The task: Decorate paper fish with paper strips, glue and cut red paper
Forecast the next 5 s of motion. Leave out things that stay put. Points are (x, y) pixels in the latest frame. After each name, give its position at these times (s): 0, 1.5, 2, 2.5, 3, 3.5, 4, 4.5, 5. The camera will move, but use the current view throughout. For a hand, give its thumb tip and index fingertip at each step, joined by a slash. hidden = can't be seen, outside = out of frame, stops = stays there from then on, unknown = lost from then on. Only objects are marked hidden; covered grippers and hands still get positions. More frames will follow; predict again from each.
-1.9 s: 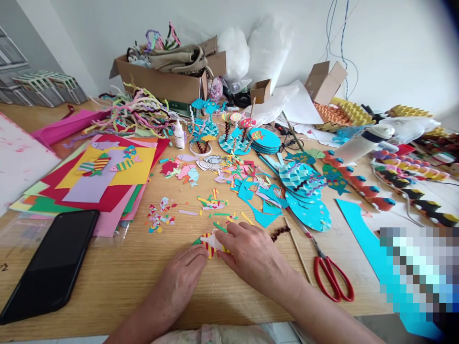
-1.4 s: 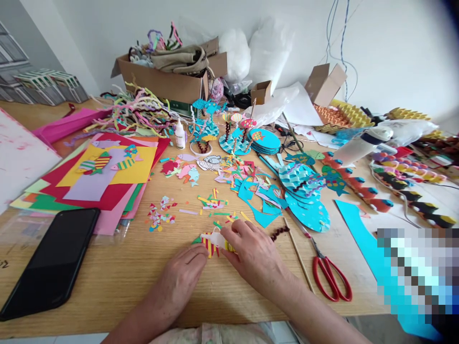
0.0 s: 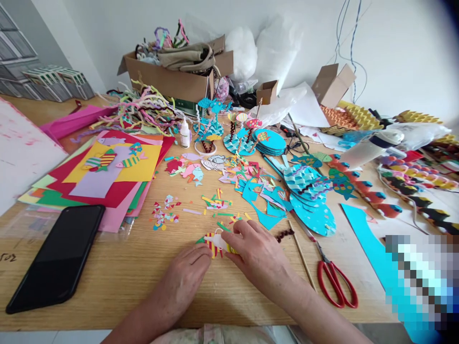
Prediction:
glue bottle with yellow label: (224, 243) (231, 242) (222, 244) (224, 244) (243, 225) (287, 162) (268, 154) stops
left hand: (208, 260)/(216, 265) (202, 259)/(214, 262) (203, 258)/(214, 260) (206, 258)/(215, 261) (203, 258)/(216, 264) (208, 263)/(212, 269) (199, 244)/(197, 254) (204, 233)/(200, 239) (205, 236)/(201, 242)
right hand: (228, 247)/(224, 242) (233, 250)/(229, 241) (228, 246)/(225, 246) (227, 250)/(222, 242) (239, 229)/(239, 219) (281, 166)/(278, 161) (262, 155)/(267, 153) (256, 188)/(252, 189) (212, 234)/(204, 236)

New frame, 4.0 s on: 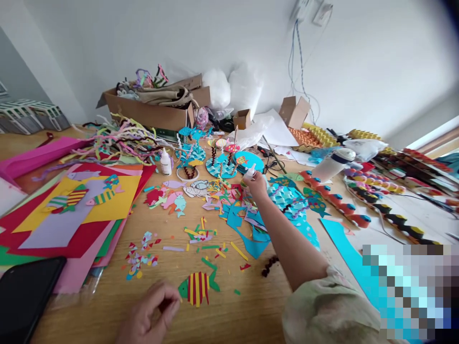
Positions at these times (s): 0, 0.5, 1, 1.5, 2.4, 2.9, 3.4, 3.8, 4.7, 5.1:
left hand: (179, 293)/(177, 307) (184, 279)/(180, 286) (186, 282)/(182, 289) (182, 280)/(182, 287) (169, 302)/(183, 296) (170, 304)/(185, 291) (169, 303)/(186, 290) (168, 302)/(186, 290) (174, 304)/(190, 291) (176, 304)/(189, 293)
right hand: (243, 178)/(247, 175) (238, 216)/(235, 217) (195, 275)/(186, 280) (193, 277)/(186, 285) (195, 276)/(191, 285) (194, 276)/(190, 284) (193, 276)/(190, 283) (192, 278)/(190, 282) (193, 274)/(191, 279) (191, 274)/(191, 278)

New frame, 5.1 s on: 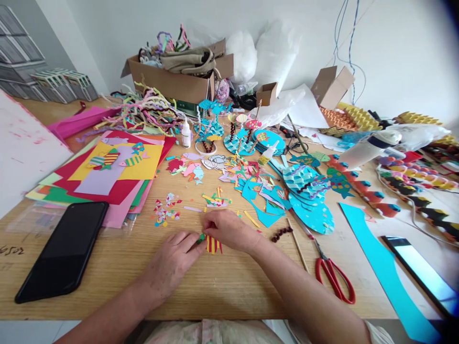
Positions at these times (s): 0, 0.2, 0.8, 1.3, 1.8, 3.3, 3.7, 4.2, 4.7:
thin wooden skewer: (298, 246) (298, 246) (298, 246) (306, 253) (306, 265) (245, 220) stops
left hand: (196, 249)/(206, 244) (196, 248)/(206, 243) (186, 247)/(206, 244) (184, 247)/(206, 243) (192, 253)/(208, 244) (201, 255)/(210, 242) stops
right hand: (208, 230)/(208, 233) (210, 231)/(210, 234) (263, 231)/(263, 236) (311, 254)/(306, 258) (297, 251)/(284, 249) (230, 223)/(229, 235) stops

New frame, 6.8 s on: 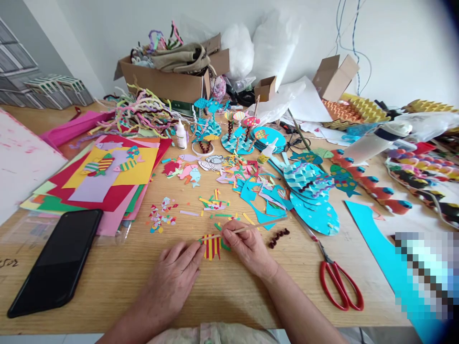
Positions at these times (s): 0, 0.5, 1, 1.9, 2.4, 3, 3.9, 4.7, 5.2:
thin wooden skewer: (244, 228) (247, 224) (247, 226) (247, 227) (244, 230) (244, 230) (252, 232) (251, 231) (247, 235)

